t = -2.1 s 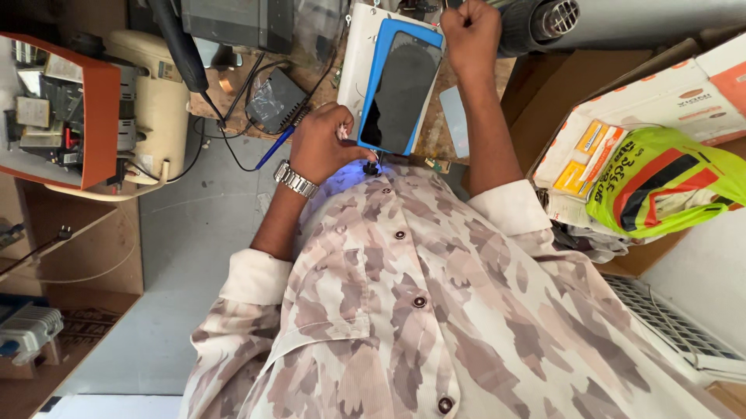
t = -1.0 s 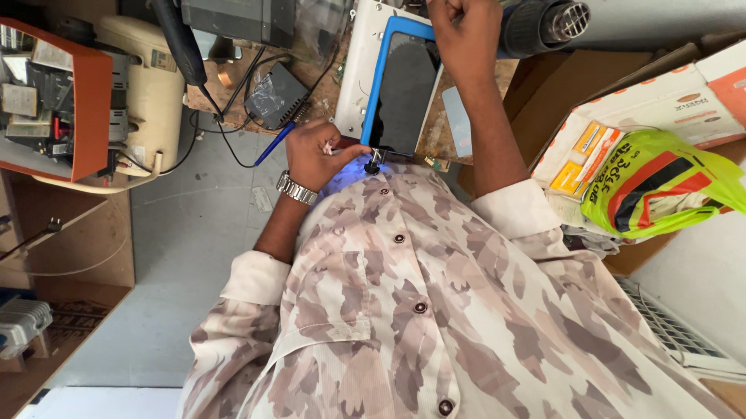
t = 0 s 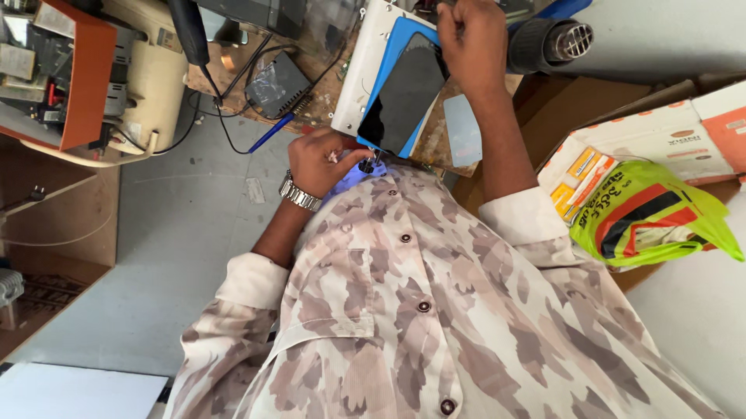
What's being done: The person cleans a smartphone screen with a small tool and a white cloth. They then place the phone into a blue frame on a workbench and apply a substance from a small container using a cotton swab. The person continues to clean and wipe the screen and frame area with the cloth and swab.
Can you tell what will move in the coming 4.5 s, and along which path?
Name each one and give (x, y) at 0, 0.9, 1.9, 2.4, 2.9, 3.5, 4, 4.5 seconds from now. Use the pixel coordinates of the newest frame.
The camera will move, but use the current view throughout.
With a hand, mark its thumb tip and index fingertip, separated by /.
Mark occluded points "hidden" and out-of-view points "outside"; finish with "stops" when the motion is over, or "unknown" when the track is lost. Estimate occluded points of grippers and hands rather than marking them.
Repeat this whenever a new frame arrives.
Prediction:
small crumpled white cloth: (333, 156) (325, 156) (322, 141) hidden hidden hidden hidden hidden
left hand: (368, 154)/(331, 159) (360, 143)/(328, 154) (354, 128)/(326, 144) (400, 106)/(398, 59) (412, 102)/(422, 64) (410, 96)/(419, 64) stops
right hand: (440, 6)/(461, 31) outside/(438, 11) outside/(450, 13) (435, 14)/(452, 33) (447, 23)/(465, 43) (463, 45)/(471, 57) (456, 60)/(461, 68) (442, 71)/(454, 85)

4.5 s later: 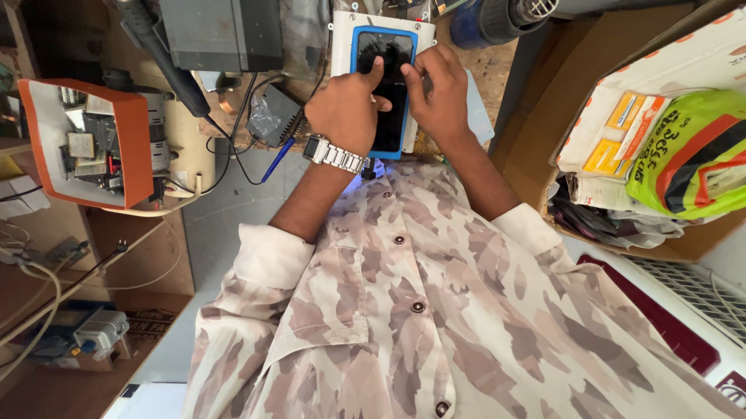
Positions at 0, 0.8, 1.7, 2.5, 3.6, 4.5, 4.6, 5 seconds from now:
black smartphone screen: (382, 92) (374, 93) (373, 90) (366, 91) (363, 76) (366, 72) (366, 73) (370, 66)
small crumpled white cloth: hidden hidden hidden (309, 126) (325, 149) (324, 151) (297, 150) (237, 150)
left hand: (382, 94)/(383, 61) (397, 103)/(393, 68) (395, 103)/(389, 68) (334, 111)/(319, 115) (351, 133)/(324, 146) (340, 132)/(328, 143) (311, 122)/(310, 124) (221, 124)/(237, 117)
right hand: (405, 63)/(422, 73) (407, 71)/(411, 75) (403, 103)/(406, 107) (354, 149)/(375, 82) (355, 131)/(367, 78) stops

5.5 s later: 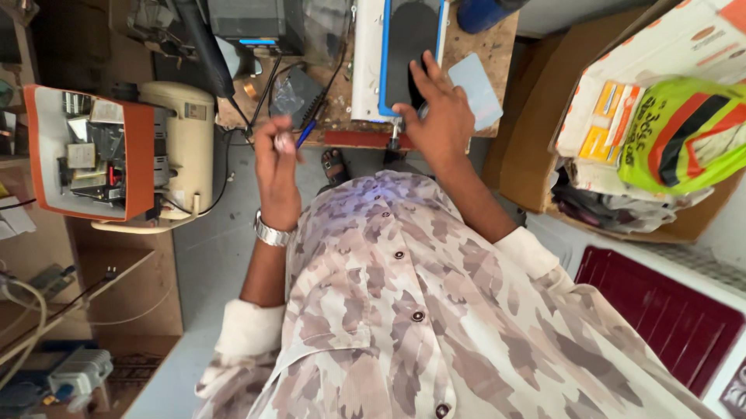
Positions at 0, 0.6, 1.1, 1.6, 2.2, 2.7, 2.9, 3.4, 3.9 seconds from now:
black smartphone screen: (411, 51) (412, 45) (409, 45) (400, 49) (396, 54) (392, 52) (392, 53) stops
small crumpled white cloth: (283, 142) (243, 83) (267, 84) (286, 135) (301, 147) (321, 149) (321, 152) stops
left hand: (287, 138)/(288, 122) (266, 80)/(242, 93) (282, 80)/(264, 92) (314, 136)/(290, 128) (276, 120)/(297, 137) (318, 139)/(325, 155) (321, 144)/(327, 159) (322, 153)/(326, 168) (317, 147)/(324, 165)
right hand: (394, 106)/(413, 61) (397, 98)/(422, 56) (390, 99)/(430, 52) (382, 113)/(401, 93) (379, 124)/(382, 100) (374, 122)/(381, 95) (374, 123)/(382, 96) (375, 124)/(385, 99) (392, 113)/(392, 94)

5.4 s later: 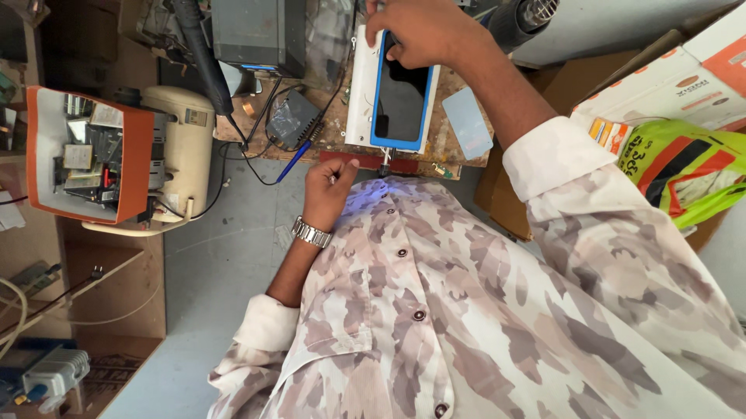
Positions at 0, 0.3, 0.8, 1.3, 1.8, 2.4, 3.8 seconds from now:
black smartphone screen: (403, 84) (406, 88) (408, 86) (405, 88) (414, 94) (396, 102) (396, 102)
small crumpled white cloth: hidden hidden hidden hidden (300, 210) (446, 150) (447, 146)
left hand: (355, 162)/(340, 186) (351, 162)/(352, 186) (349, 171)/(353, 171) (341, 180)/(336, 178) (309, 195)/(312, 204) (351, 156)/(348, 156) (370, 231)/(350, 240)
right hand: (393, 59)/(379, 39) (402, 87)/(408, 29) (399, 122)/(409, 53) (393, 125)/(404, 59) (395, 120)/(413, 53) (443, 156)/(451, 134) (410, 178)/(437, 138)

